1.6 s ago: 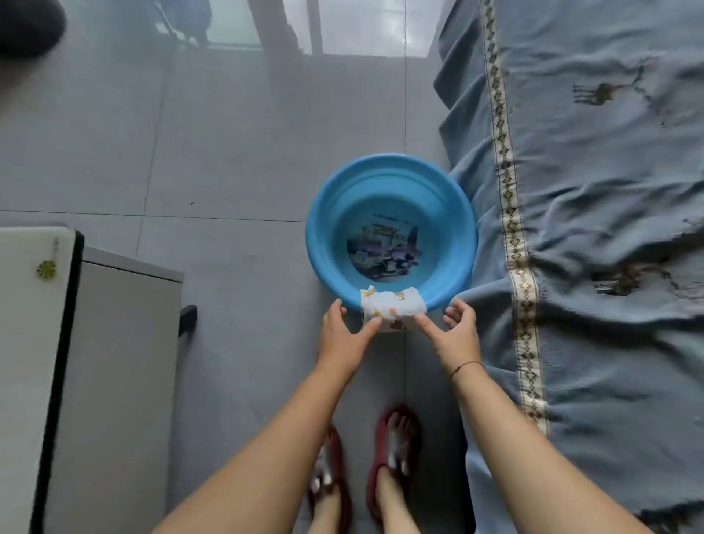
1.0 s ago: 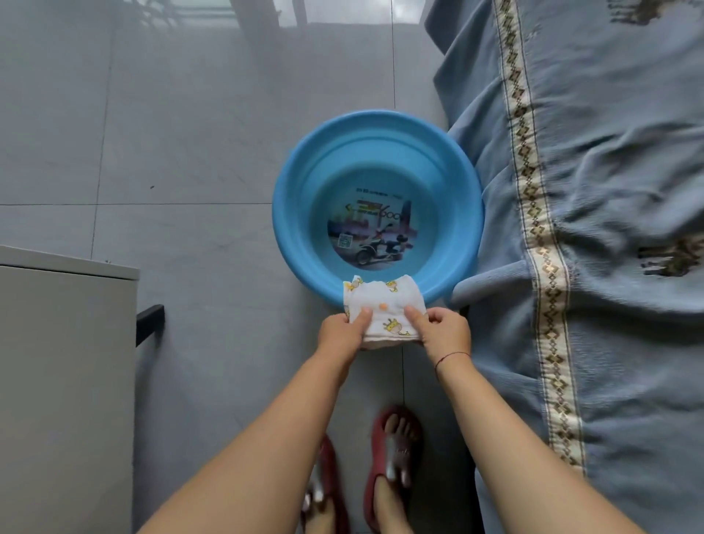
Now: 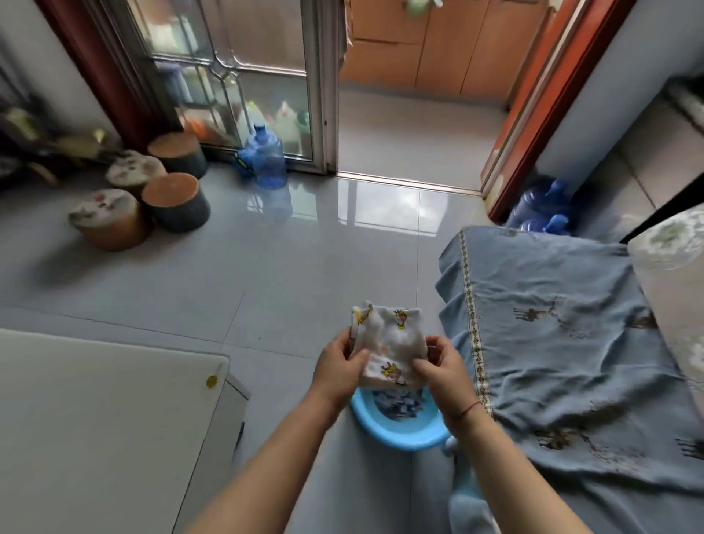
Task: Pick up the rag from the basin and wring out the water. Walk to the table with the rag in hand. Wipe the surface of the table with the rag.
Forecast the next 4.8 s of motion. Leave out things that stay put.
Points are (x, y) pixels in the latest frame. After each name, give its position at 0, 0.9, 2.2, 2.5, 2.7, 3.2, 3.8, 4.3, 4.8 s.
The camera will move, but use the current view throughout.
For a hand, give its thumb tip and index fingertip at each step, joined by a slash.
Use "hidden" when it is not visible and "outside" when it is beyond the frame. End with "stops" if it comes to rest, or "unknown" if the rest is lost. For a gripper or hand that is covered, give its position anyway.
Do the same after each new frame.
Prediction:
white rag with yellow giraffe print: (388, 346) outside hidden hidden hidden hidden hidden hidden hidden
right hand: (413, 365)/(410, 349) outside unknown

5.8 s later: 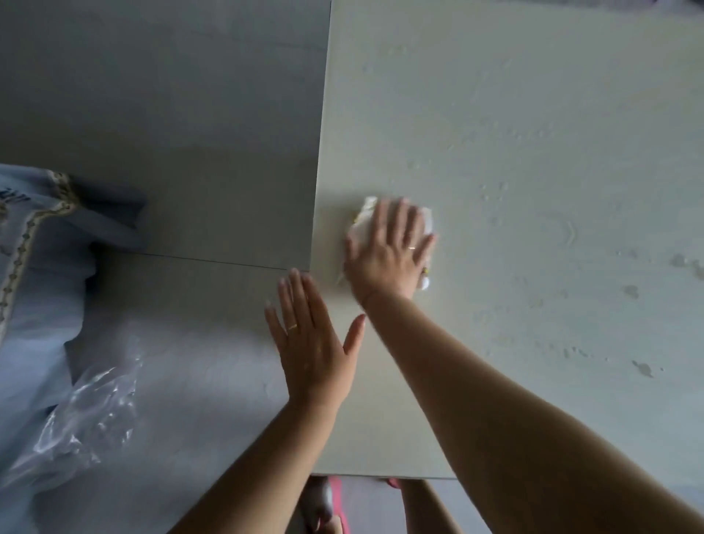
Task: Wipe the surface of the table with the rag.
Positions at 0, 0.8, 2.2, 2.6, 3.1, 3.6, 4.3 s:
white rag with yellow giraffe print: (389, 242) (403, 182) (365, 111) (397, 84) (385, 47) (379, 23) (424, 46)
left hand: (357, 315)/(304, 282) (353, 244)/(317, 211) (375, 157)/(330, 131) (377, 159)/(351, 128) stops
right hand: (352, 233)/(385, 200) (373, 185)/(382, 143) (334, 105)/(344, 73) (365, 72)/(390, 44) (352, 35)/(377, 9) (344, 12)/outside (394, 38)/(413, 9)

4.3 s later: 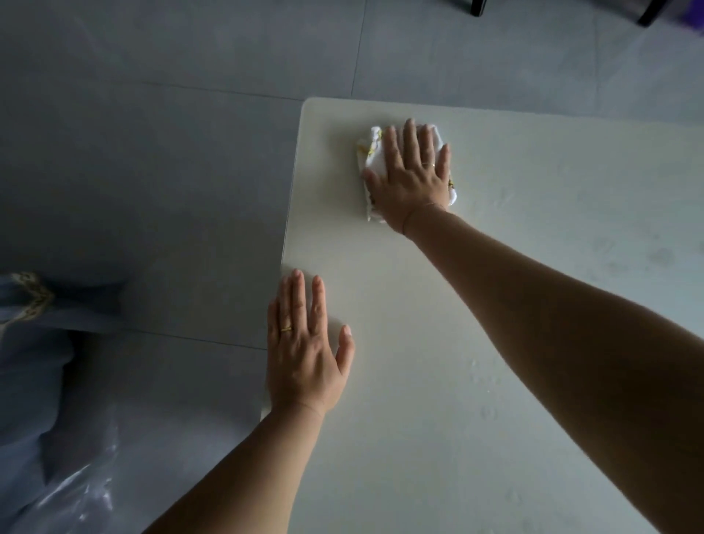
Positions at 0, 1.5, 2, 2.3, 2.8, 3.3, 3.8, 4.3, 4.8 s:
white rag with yellow giraffe print: (406, 172) (408, 338) (484, 353) (430, 383) (432, 416) (440, 466) (484, 516) outside outside
left hand: (341, 326)/(312, 280) (340, 329)/(312, 283) (373, 419)/(346, 361) (374, 460)/(352, 404) (373, 460)/(349, 404) (362, 465)/(350, 406) (362, 467)/(353, 407) outside outside
right hand: (368, 168)/(393, 128) (366, 343)/(390, 293) (435, 344)/(459, 296) (387, 384)/(401, 335) (394, 412)/(414, 365) (400, 460)/(428, 415) (444, 499)/(478, 453) outside outside

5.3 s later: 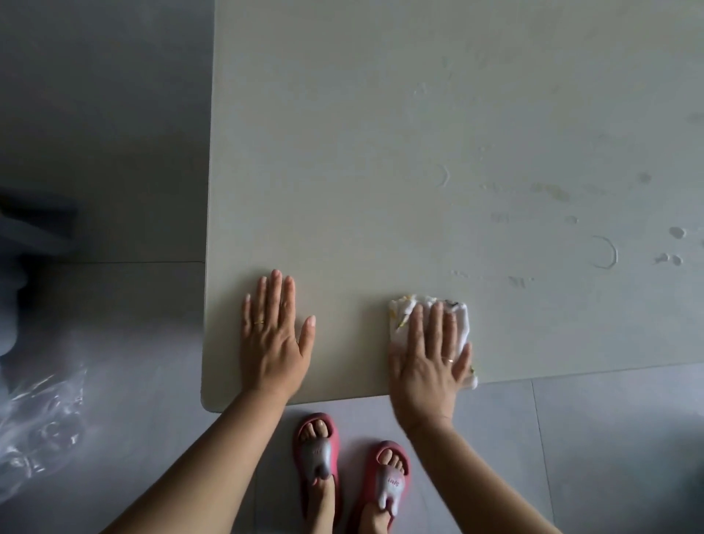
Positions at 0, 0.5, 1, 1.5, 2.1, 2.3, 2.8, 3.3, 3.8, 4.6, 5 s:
white rag with yellow giraffe print: (430, 342) (478, 342) (464, 339) (434, 309) (462, 268) (478, 247) (479, 205) (484, 178) (478, 151) (477, 127) (430, 116)
left hand: (308, 316)/(286, 281) (371, 297)/(350, 263) (368, 298)/(348, 263) (365, 300)/(346, 264) (366, 297)/(346, 264) (373, 276)/(348, 244) (394, 203)/(373, 177) (394, 208)/(373, 177) (389, 209)/(371, 178) (387, 114)/(366, 89) (382, 111)/(361, 93)
right hand: (395, 345)/(421, 305) (448, 335)/(467, 295) (434, 340)/(447, 297) (401, 310)/(416, 269) (433, 264)/(447, 227) (453, 229)/(486, 206) (453, 191)/(481, 166) (463, 163)/(490, 141) (456, 139)/(481, 115) (459, 113)/(483, 91) (407, 105)/(429, 79)

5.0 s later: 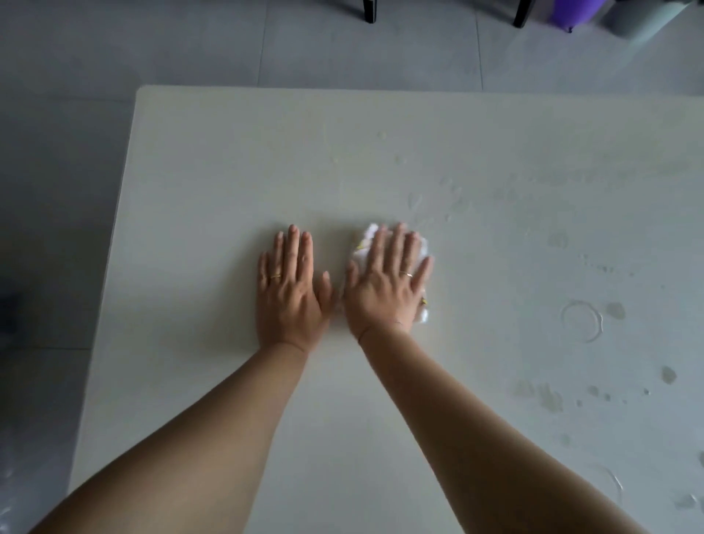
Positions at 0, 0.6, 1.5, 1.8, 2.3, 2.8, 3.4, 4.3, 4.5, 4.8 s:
white rag with yellow giraffe print: (387, 273) (351, 236) (410, 144) (338, 147) (321, 139) (413, 130) (463, 168) (451, 258) (551, 269) (470, 313)
left hand: (322, 274)/(302, 240) (318, 276)/(300, 241) (318, 280)/(302, 239) (316, 280)/(301, 238) (317, 281)/(301, 240) (317, 281)/(300, 240) (318, 281)/(301, 241) (320, 280)/(301, 240) (334, 293)/(308, 250) (421, 384)/(394, 340)
right hand: (358, 259)/(390, 225) (317, 233)/(331, 195) (382, 129)/(409, 104) (310, 144)/(313, 107) (293, 140)/(295, 104) (383, 120)/(403, 91) (439, 156)/(468, 131) (422, 256)/(433, 217) (524, 256)/(547, 224) (442, 304)/(460, 267)

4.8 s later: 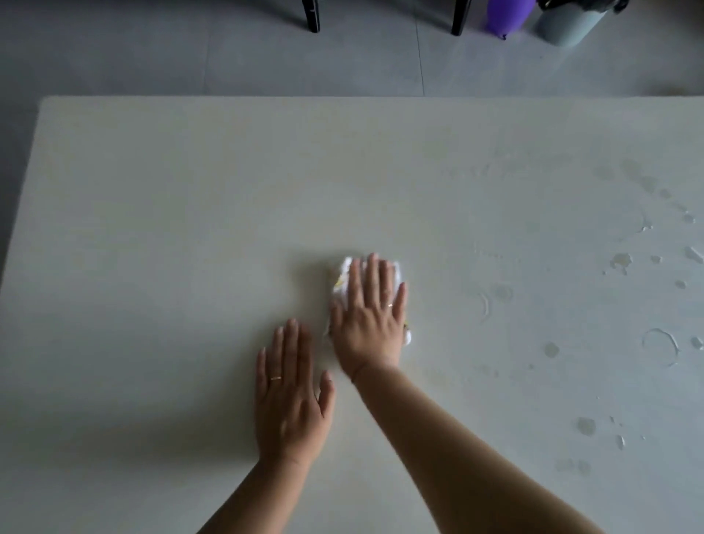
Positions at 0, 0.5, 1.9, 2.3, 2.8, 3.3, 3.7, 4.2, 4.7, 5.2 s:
white rag with yellow giraffe print: (368, 302) (406, 333) (464, 448) (394, 512) outside outside outside outside outside (516, 512)
left hand: (322, 371)/(299, 332) (318, 369)/(298, 329) (309, 406)/(289, 353) (333, 515)/(321, 456) (335, 520)/(322, 455) (331, 519)/(322, 456) (335, 517)/(320, 456) (432, 494)/(401, 446) (430, 495)/(398, 446) (425, 494)/(396, 446)
right hand: (340, 295)/(360, 260) (380, 323)/(402, 290) (436, 443)/(447, 396) (360, 519)/(375, 465) outside/(388, 500) outside/(483, 512) outside/(545, 521) outside/(554, 513) outside/(527, 499) (491, 532)/(488, 473)

